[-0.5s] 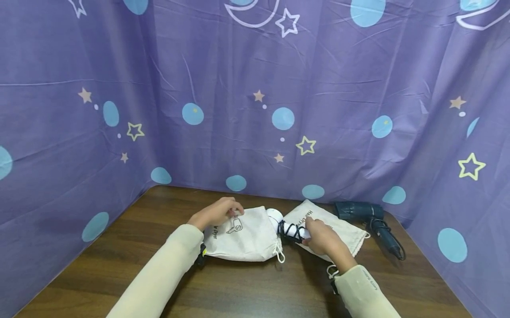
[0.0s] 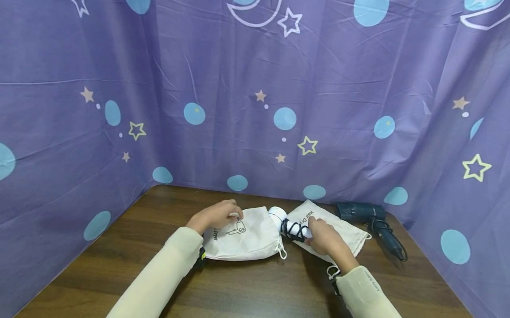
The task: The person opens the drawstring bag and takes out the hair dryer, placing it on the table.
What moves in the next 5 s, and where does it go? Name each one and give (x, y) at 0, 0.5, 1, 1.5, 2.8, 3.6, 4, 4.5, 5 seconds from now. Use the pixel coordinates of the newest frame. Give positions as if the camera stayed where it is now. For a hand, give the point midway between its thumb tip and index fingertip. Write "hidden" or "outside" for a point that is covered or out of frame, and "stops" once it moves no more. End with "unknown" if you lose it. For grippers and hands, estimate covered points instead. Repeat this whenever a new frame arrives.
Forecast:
white cloth drawstring bag: (241, 235) (242, 237) (243, 241) (240, 233) (236, 229) stops
white hair dryer with black cord: (283, 224) (283, 225) (284, 225) (283, 224) (281, 224) (282, 219) (287, 214) (290, 210) (291, 200)
left hand: (233, 219) (234, 225) (246, 230) (264, 245) (246, 252) (243, 250) stops
right hand: (303, 235) (303, 236) (303, 236) (303, 236) (299, 235) (301, 227) (306, 221) (310, 216) (310, 208)

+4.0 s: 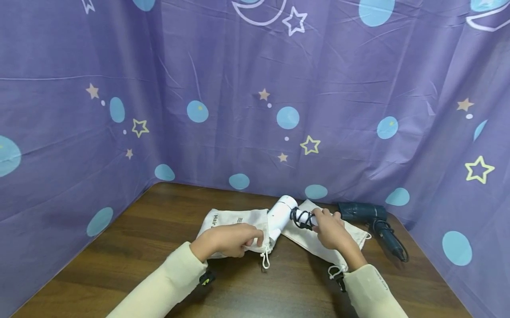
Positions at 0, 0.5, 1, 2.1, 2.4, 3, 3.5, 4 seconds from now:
white hair dryer with black cord: (288, 213) (292, 209) (293, 200) (268, 192) (264, 195) (262, 200) (262, 200) hidden
right hand: (308, 221) (311, 216) (312, 207) (282, 203) (277, 207) (274, 213) (274, 215) unknown

